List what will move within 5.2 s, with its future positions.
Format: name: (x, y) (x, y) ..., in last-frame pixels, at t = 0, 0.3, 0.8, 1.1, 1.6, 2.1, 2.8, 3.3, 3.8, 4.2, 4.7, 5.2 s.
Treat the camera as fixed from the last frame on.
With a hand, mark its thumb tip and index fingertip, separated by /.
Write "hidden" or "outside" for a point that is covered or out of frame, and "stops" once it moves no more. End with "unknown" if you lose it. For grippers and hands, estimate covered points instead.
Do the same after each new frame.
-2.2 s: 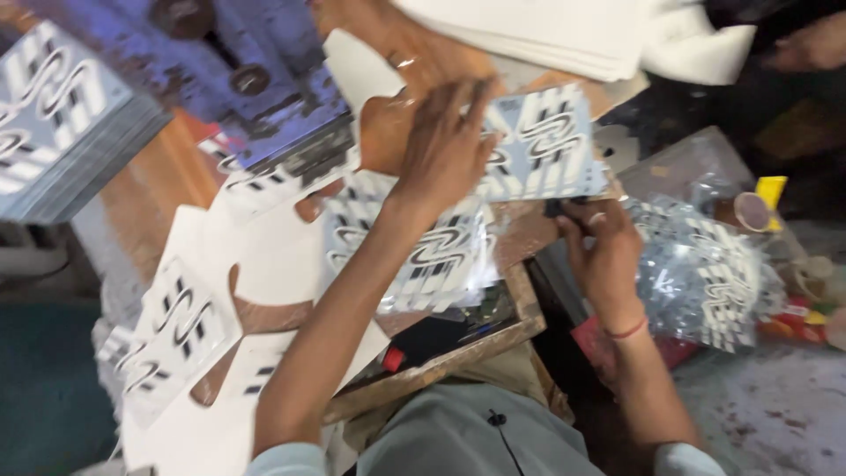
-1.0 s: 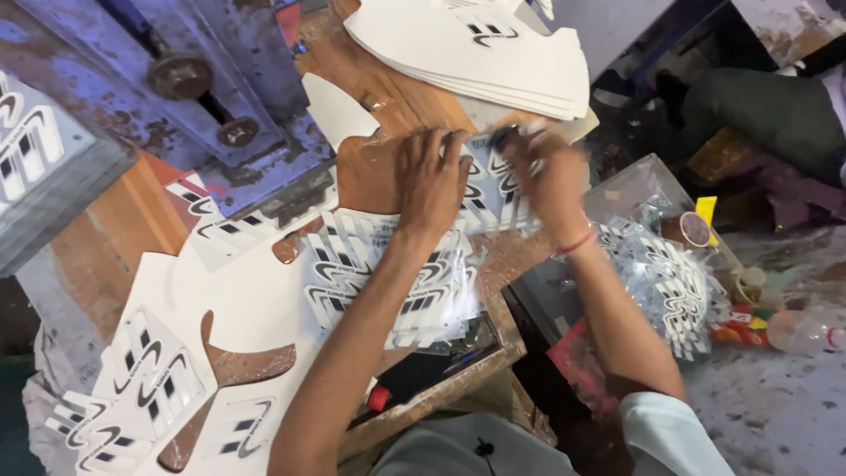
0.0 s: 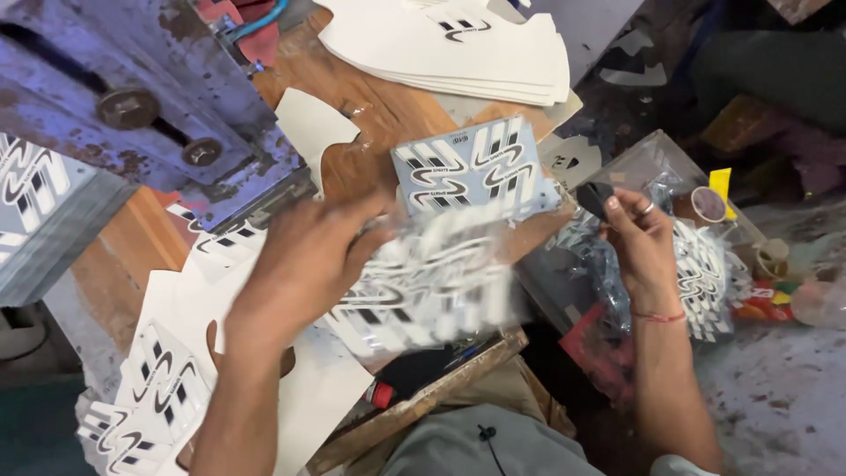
small black cloth pad: (594, 200) (536, 156) (516, 186) (522, 205) (472, 183) (546, 114) (536, 166) (523, 142) (481, 140) (465, 117) (596, 190) (522, 157)
clear printed logo sheet: (423, 280) (381, 283) (381, 283) (381, 283) (381, 283) (381, 283) hidden hidden hidden hidden hidden hidden
clear printed logo sheet: (469, 169) (469, 169) (469, 169) (469, 169) (469, 169) (470, 178) (366, 283) (366, 283) (366, 283) (366, 283) (366, 283) hidden
clear printed logo sheet: hidden hidden hidden hidden hidden hidden (464, 178) (464, 178) (464, 178) (464, 178) (517, 150) (365, 282)
left hand: (389, 230)/(389, 205) (451, 182)/(433, 125) (466, 166)/(446, 129) (467, 162)/(448, 127) (452, 162)/(449, 125) (452, 165)/(455, 129) (442, 184)/(422, 136) (455, 166)/(436, 132) (444, 166)/(443, 134) (440, 167)/(442, 132) (469, 148)/(478, 125) (450, 171)/(422, 122)
right hand: (612, 203)/(610, 195) (547, 162)/(552, 145) (520, 192)/(529, 189) (524, 217)/(529, 208) (473, 206)/(476, 207) (550, 117)/(558, 111) (542, 169)/(547, 161) (520, 151)/(526, 147) (485, 152)/(490, 142) (464, 124)/(473, 121) (615, 194)/(609, 192) (532, 164)/(537, 157)

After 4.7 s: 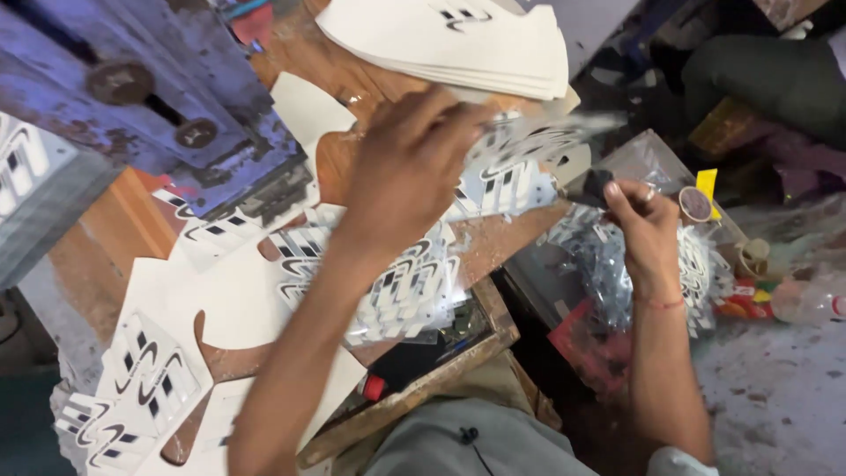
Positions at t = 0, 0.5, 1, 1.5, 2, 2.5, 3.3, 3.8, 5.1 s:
small black cloth pad: (594, 186) (524, 152) (517, 163) (504, 168) (470, 117) (525, 223) (542, 160) (521, 182) (589, 144)
clear printed logo sheet: (522, 143) (361, 274) (361, 274) (361, 274) (361, 274) (361, 274) hidden hidden hidden
clear printed logo sheet: hidden (466, 172) (466, 172) (466, 172) (466, 172) (481, 154) (363, 273) stops
clear printed logo sheet: hidden hidden hidden hidden hidden hidden (475, 172) (475, 172) (472, 145)
left hand: (475, 138)/(485, 115) (451, 164)/(424, 113) (458, 161)/(443, 125) (448, 157)/(442, 125) (444, 161)/(441, 127) (459, 131)/(455, 119) (460, 155)/(431, 115) (460, 163)/(446, 130) (446, 121)/(440, 103)
right hand: (612, 191)/(606, 189) (533, 158)/(538, 152) (514, 177)/(520, 172) (506, 182)/(506, 177) (469, 124)/(471, 116) (533, 226)/(524, 217) (537, 177)/(545, 160) (525, 181)/(530, 178) (608, 138)/(605, 141)

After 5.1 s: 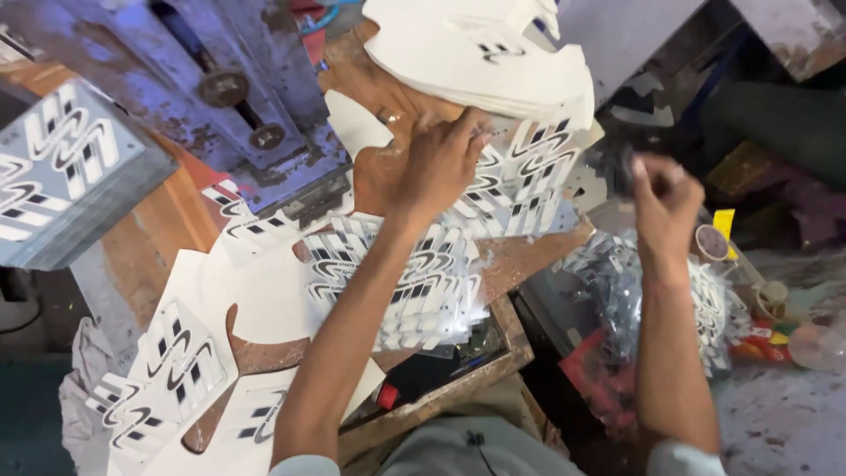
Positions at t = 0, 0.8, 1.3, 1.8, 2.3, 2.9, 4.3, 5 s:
small black cloth pad: (617, 169) (623, 254) (611, 238) (549, 173) (558, 162) (503, 176) (615, 216) (532, 191)
clear printed logo sheet: (509, 161) (508, 171) (410, 267) (387, 270) (387, 270) (387, 270) hidden hidden
clear printed logo sheet: hidden hidden (502, 185) (502, 185) (502, 185) (502, 185) (402, 269) (385, 276)
left hand: (484, 138)/(479, 122) (485, 138)/(485, 126) (381, 234)/(390, 202) (498, 177)/(478, 140) (498, 174)/(483, 140) (476, 178)/(483, 142) (384, 229)/(389, 205) (501, 180)/(480, 144)
right hand: (636, 164)/(633, 167) (640, 250)/(632, 248) (626, 232)/(618, 228) (555, 197)/(554, 171) (561, 180)/(558, 173) (504, 191)/(512, 185) (638, 218)/(628, 208) (519, 216)/(531, 201)

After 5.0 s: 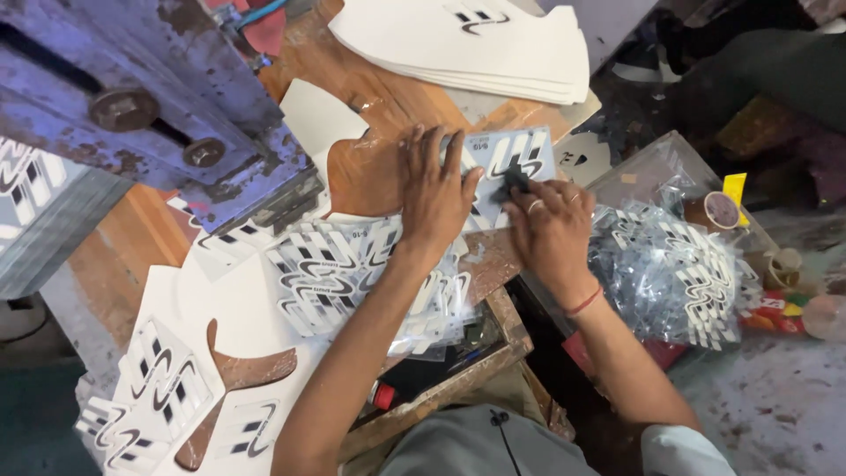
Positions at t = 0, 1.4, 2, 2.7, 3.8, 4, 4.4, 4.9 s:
small black cloth pad: (514, 178) (481, 183) (481, 233) (579, 211) (501, 144) (482, 180) (542, 104) (603, 217)
clear printed logo sheet: hidden hidden hidden (485, 175) (485, 175) (485, 175) (485, 175) (389, 272)
left hand: (481, 168)/(456, 129) (472, 165)/(456, 131) (472, 166)/(458, 136) (423, 205)/(414, 150) (460, 161)/(461, 123) (458, 158)/(462, 128) (460, 157)/(460, 135) (340, 226)/(355, 192)
right hand: (502, 206)/(515, 189) (486, 186)/(492, 187) (500, 229)/(503, 224) (591, 212)/(595, 202) (504, 151)/(511, 149) (483, 196)/(483, 186) (544, 108)/(550, 103) (617, 221)/(613, 219)

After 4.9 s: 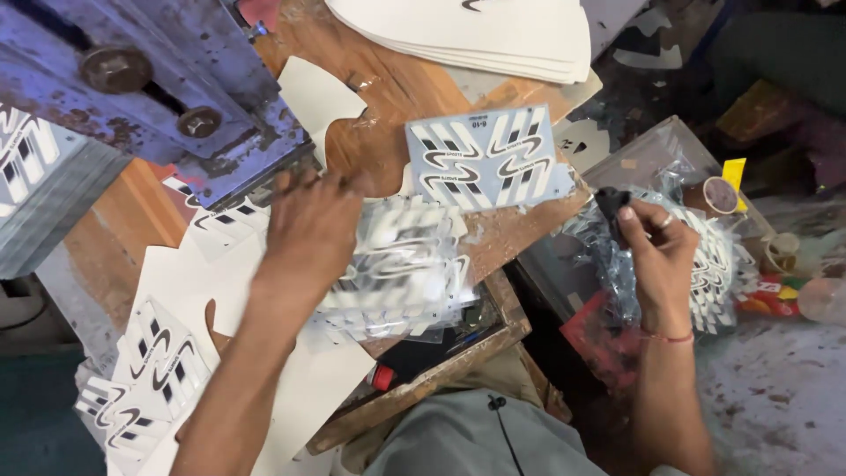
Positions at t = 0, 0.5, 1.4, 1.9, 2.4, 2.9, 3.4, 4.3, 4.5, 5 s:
small black cloth pad: (612, 209) (540, 179) (490, 165) (591, 103) (591, 192) (544, 184) (525, 208) (622, 176) (604, 199) (539, 174)
clear printed logo sheet: (390, 258) (365, 262) (365, 262) (365, 262) hidden hidden hidden hidden hidden hidden
clear printed logo sheet: (481, 159) (481, 159) (481, 159) (493, 160) (369, 267) (369, 267) (369, 267) (369, 267) hidden hidden
clear printed logo sheet: hidden hidden hidden hidden (486, 158) (486, 158) (486, 158) (500, 181) (387, 250) (376, 260)
left hand: (341, 209)/(358, 174) (486, 141)/(463, 102) (468, 144)/(473, 108) (471, 123)/(472, 108) (423, 194)/(426, 140) (482, 148)/(463, 108) (479, 145)/(463, 109) (465, 153)/(471, 138) (363, 206)/(373, 181) (481, 140)/(461, 98)
right hand: (626, 214)/(622, 212) (541, 193)/(544, 183) (490, 181)/(492, 175) (605, 102)/(606, 102) (603, 192)/(599, 191) (546, 183)/(553, 180) (523, 215)/(519, 212) (637, 176)/(630, 180) (622, 202)/(616, 202) (536, 192)/(541, 185)

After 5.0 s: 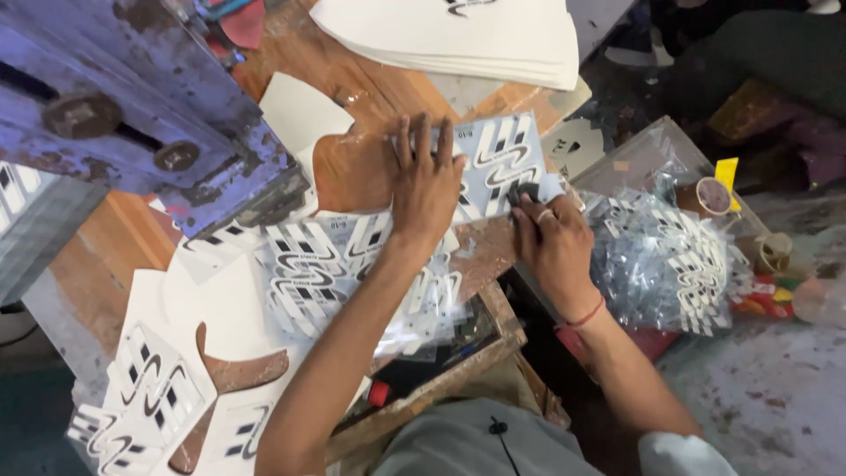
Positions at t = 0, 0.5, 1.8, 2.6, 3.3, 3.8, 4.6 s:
small black cloth pad: (524, 193) (511, 233) (587, 235) (531, 189) (538, 167) (476, 177) (484, 156)
clear printed logo sheet: (477, 168) (477, 168) (509, 193) (366, 291) stops
left hand: (466, 160)/(444, 120) (465, 161)/(444, 128) (465, 179)/(465, 153) (468, 170)/(447, 125) (462, 172)/(453, 129) (463, 176)/(442, 141) (458, 178)/(444, 140)
right hand: (521, 211)/(526, 203) (516, 238)/(519, 235) (598, 238)/(592, 236) (523, 200)/(535, 204) (533, 183)/(542, 183) (478, 184)/(487, 198) (483, 169)/(487, 168)

